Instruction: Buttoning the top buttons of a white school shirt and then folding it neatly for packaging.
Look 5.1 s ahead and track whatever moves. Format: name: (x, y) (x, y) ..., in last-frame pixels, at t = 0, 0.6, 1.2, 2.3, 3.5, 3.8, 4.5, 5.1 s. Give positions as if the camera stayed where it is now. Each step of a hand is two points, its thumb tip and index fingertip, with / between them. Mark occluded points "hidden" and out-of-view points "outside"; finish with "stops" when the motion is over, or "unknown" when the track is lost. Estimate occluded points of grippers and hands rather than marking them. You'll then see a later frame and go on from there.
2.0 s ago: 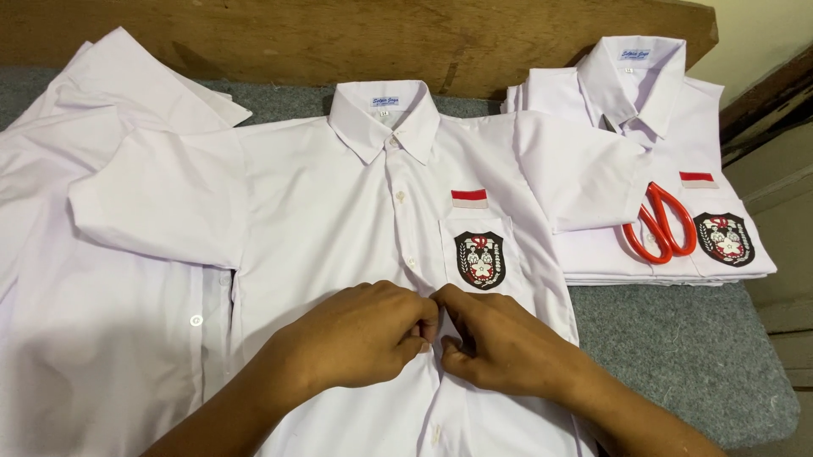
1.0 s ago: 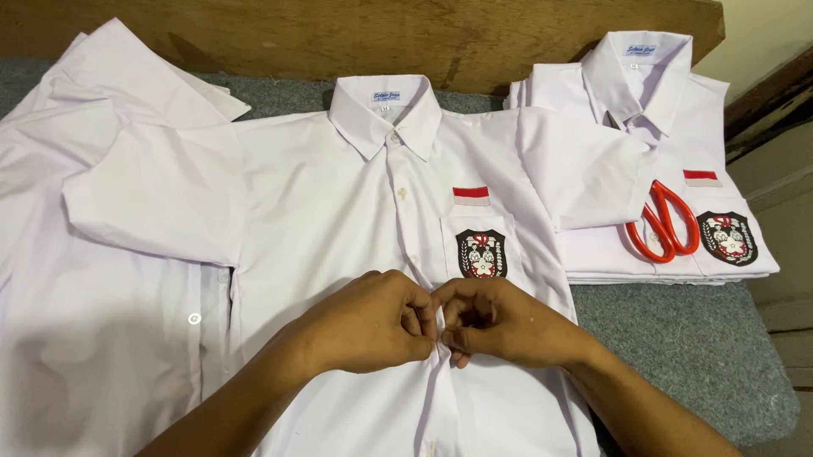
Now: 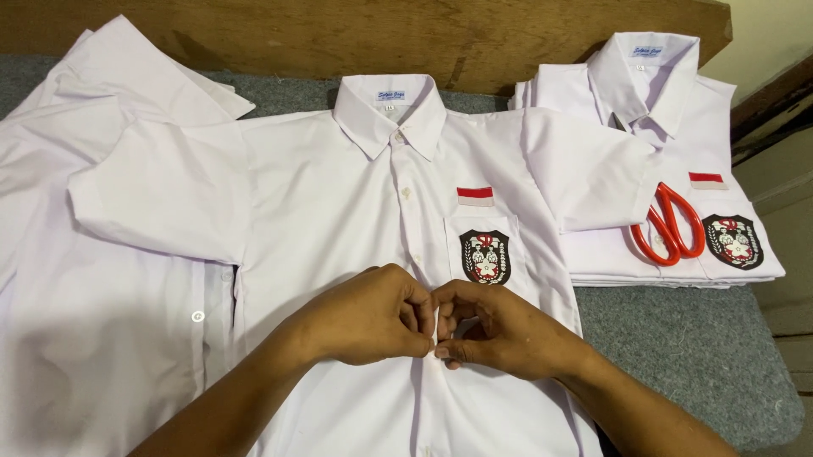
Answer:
left hand: (420, 348)/(422, 350) (438, 342)/(415, 321) (433, 334)/(422, 308) (426, 334)/(430, 308) (420, 337)/(429, 307) (422, 348)/(429, 307) (420, 342)/(423, 307) (425, 344)/(421, 305)
right hand: (434, 353)/(424, 325) (432, 351)/(419, 315) (437, 362)/(410, 283) (436, 362)/(428, 253) (431, 361)/(432, 342) stops

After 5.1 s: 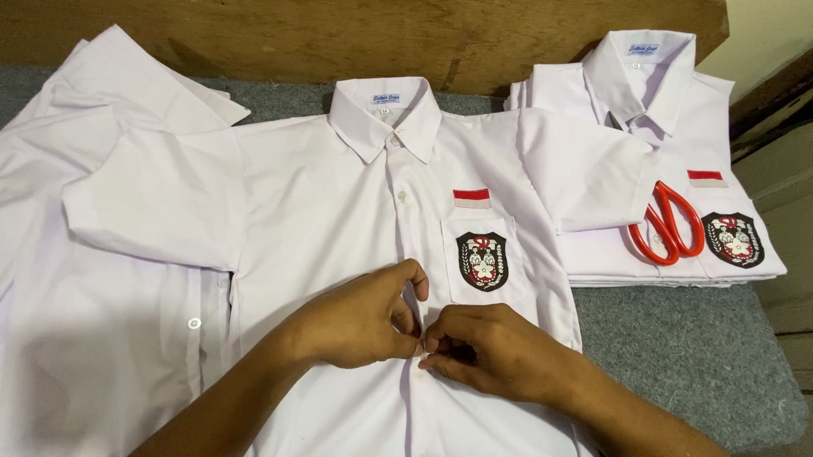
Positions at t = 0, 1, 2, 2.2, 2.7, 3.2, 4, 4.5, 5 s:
white short-sleeved school shirt with badge: (415, 293) (416, 293) (420, 297) (420, 297) (420, 297) (430, 278) (417, 291) (411, 289) (411, 288)
left hand: (424, 349)/(420, 310) (420, 352)/(421, 314) (190, 153)/(168, 123) (179, 156)/(124, 140) (131, 124)/(111, 135) (91, 113)/(71, 130) (437, 340)/(393, 337) (432, 339)/(383, 346) (413, 330)/(371, 299)
right hand: (427, 368)/(431, 350) (434, 361)/(429, 359) (583, 194)/(585, 185) (618, 175)/(668, 155) (622, 167)/(635, 173) (708, 110)/(707, 115) (372, 148)/(387, 146) (373, 140)/(383, 125) (399, 138)/(421, 86)

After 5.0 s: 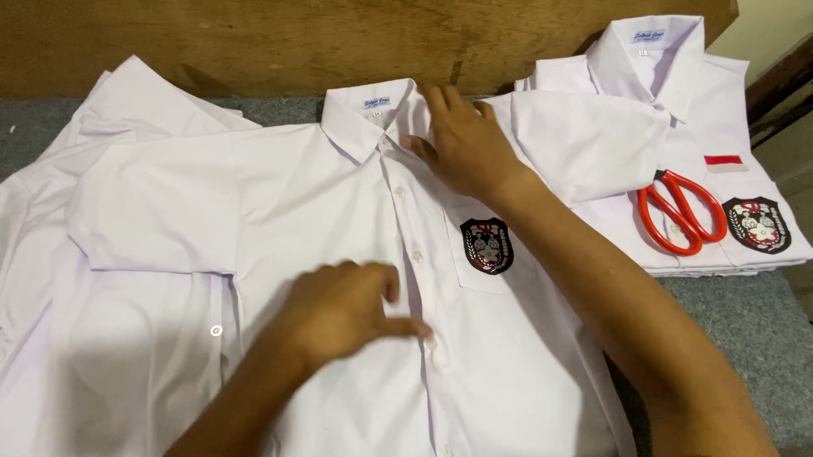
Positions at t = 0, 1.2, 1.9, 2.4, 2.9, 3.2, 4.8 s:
white short-sleeved school shirt with badge: (423, 289) (420, 265) stops
left hand: (426, 331)/(383, 303) (331, 216)/(332, 212) (363, 168)/(351, 131) (408, 266)/(395, 287) (398, 186)/(383, 214) (388, 183)/(388, 187) (376, 124)/(368, 113)
right hand: (403, 141)/(422, 88) (507, 181)/(507, 181) (469, 143)/(475, 122) (458, 384)/(485, 373) outside outside unknown

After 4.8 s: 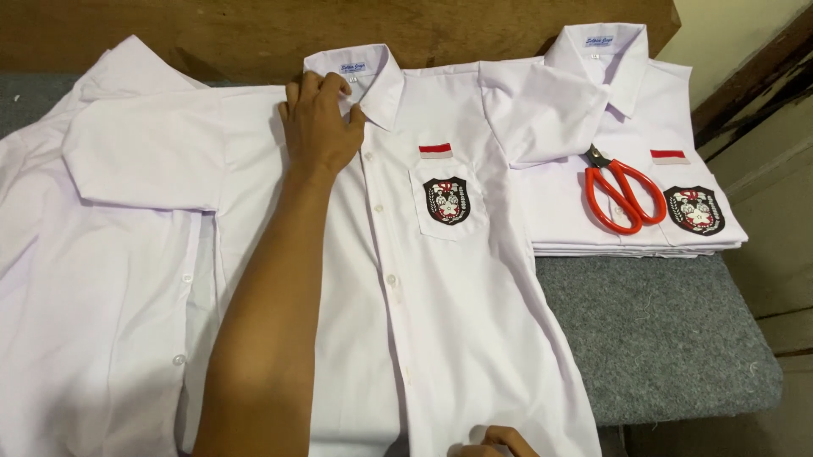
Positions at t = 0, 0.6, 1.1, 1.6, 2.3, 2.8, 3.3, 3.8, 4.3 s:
left hand: (353, 108)/(346, 97) (361, 109)/(358, 104) (365, 115)/(361, 109) (363, 128)/(358, 118) (358, 163)/(360, 150) (359, 164)/(363, 147) (352, 220)/(366, 189) (395, 412)/(409, 373) (409, 395)/(414, 355)

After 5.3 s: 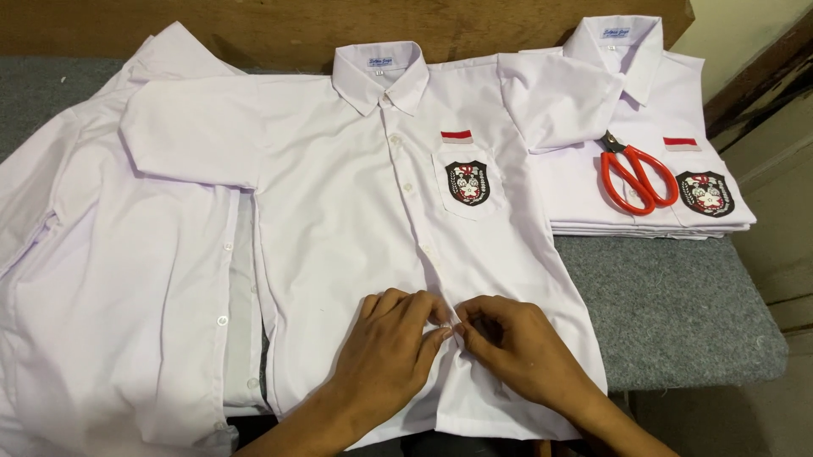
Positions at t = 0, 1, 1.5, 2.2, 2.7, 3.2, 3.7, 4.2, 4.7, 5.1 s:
left hand: (445, 331)/(440, 323) (449, 330)/(437, 315) (439, 326)/(430, 304) (442, 330)/(448, 302) (441, 326)/(427, 320) (444, 327)/(431, 326) (443, 328)/(432, 326) (444, 329)/(431, 318) (443, 322)/(430, 308) (445, 323)/(434, 311)
right hand: (458, 328)/(451, 330) (447, 342)/(449, 333) stops

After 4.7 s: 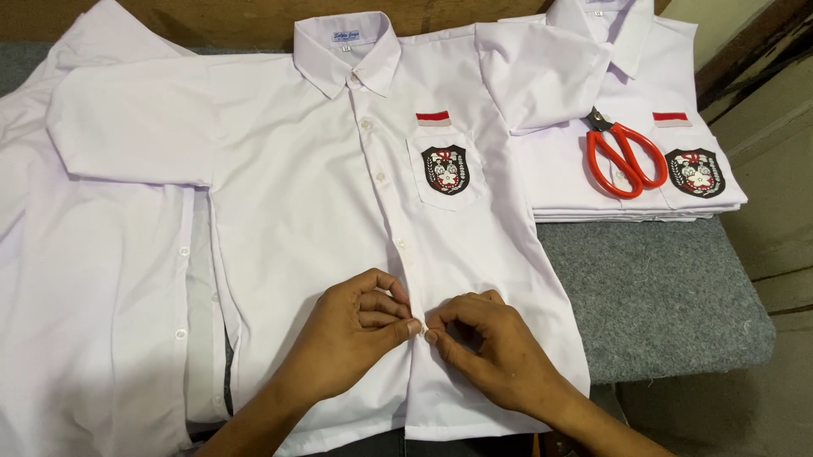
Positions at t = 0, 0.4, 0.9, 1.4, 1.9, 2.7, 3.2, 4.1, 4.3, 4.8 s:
left hand: (420, 324)/(406, 309) (423, 325)/(411, 312) (424, 329)/(404, 288) (418, 326)/(408, 290) (416, 324)/(403, 297) (419, 327)/(411, 308) (422, 329)/(410, 316) (417, 329)/(396, 307) stops

